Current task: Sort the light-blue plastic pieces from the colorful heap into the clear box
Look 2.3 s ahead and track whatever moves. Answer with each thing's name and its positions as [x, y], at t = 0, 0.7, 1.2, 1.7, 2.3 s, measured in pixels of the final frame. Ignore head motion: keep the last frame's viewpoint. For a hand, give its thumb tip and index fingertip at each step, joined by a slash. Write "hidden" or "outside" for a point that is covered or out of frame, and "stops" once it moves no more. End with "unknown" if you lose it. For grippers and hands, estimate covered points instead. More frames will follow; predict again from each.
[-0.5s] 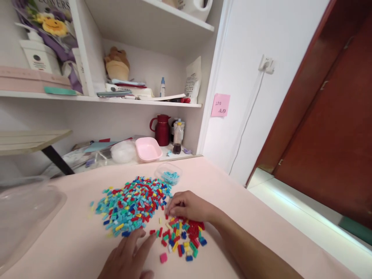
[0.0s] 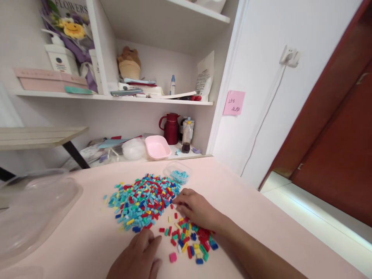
right hand: [181, 208]/[173, 206] [178, 214]/[169, 217] [179, 229]/[176, 235] [189, 197]/[180, 189] [182, 215]/[177, 221]

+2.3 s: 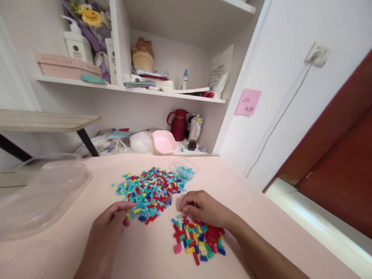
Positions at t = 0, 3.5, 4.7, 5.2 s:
light-blue plastic piece: hidden [185, 195] [192, 187] hidden
left hand: [129, 211]/[132, 206] [155, 235]/[167, 224] unknown
right hand: [188, 209]/[182, 214] [188, 197]/[185, 194] [192, 188]/[192, 188] [194, 164]/[191, 159]

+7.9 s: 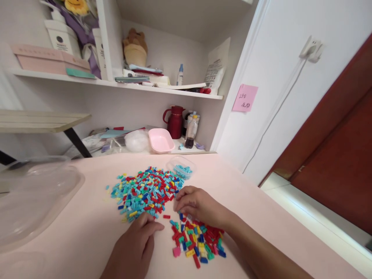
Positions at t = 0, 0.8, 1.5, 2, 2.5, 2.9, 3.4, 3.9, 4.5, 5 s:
light-blue plastic piece: hidden hidden hidden hidden hidden [163, 218] [163, 218] [163, 218] [163, 218] [173, 216]
red plastic piece: [167, 216] [167, 216] [167, 216] [159, 220] [164, 222] hidden hidden hidden hidden hidden
right hand: [183, 210]/[176, 213] [194, 174]/[190, 175] [185, 194]/[176, 194] [168, 228]/[155, 221] [177, 213]/[170, 216] [177, 219]/[172, 225] [176, 215]/[168, 217] [176, 217]/[169, 216] [175, 218]/[170, 215] [178, 216]/[175, 217]

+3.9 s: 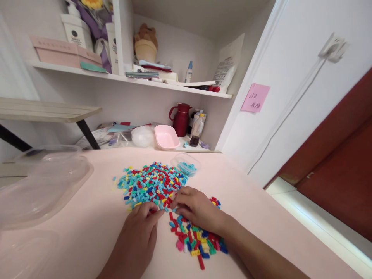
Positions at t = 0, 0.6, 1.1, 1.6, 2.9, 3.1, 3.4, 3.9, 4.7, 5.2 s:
light-blue plastic piece: [168, 210] [168, 210] [176, 209] hidden hidden hidden hidden hidden hidden hidden
left hand: [153, 222]/[168, 212] [152, 226]/[170, 215] [145, 212]/[157, 214] [147, 213]/[156, 216] [148, 213]/[160, 209] [149, 213]/[160, 210] [149, 213]/[161, 210] [148, 220]/[165, 218] [152, 221]/[166, 208] [152, 217]/[164, 212]
right hand: [179, 211]/[172, 209] [178, 212]/[173, 209] [181, 210]/[178, 211] [205, 165]/[202, 162] [183, 206]/[170, 202] [183, 207]/[172, 206] [183, 206]/[168, 202] [187, 206]/[169, 202] [180, 209]/[174, 203] [180, 208]/[173, 207]

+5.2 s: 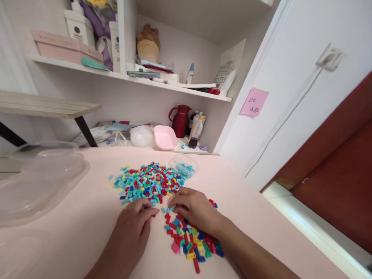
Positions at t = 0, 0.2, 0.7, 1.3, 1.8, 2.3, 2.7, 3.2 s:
light-blue plastic piece: [172, 208] [175, 206] [187, 193] [187, 192] hidden hidden hidden hidden
right hand: [177, 209]/[170, 208] [181, 206]/[175, 205] [200, 169]/[198, 160] [194, 193]/[184, 191] [195, 196]/[192, 195] [201, 168]/[199, 159] [180, 202]/[171, 203] [172, 212]/[163, 210]

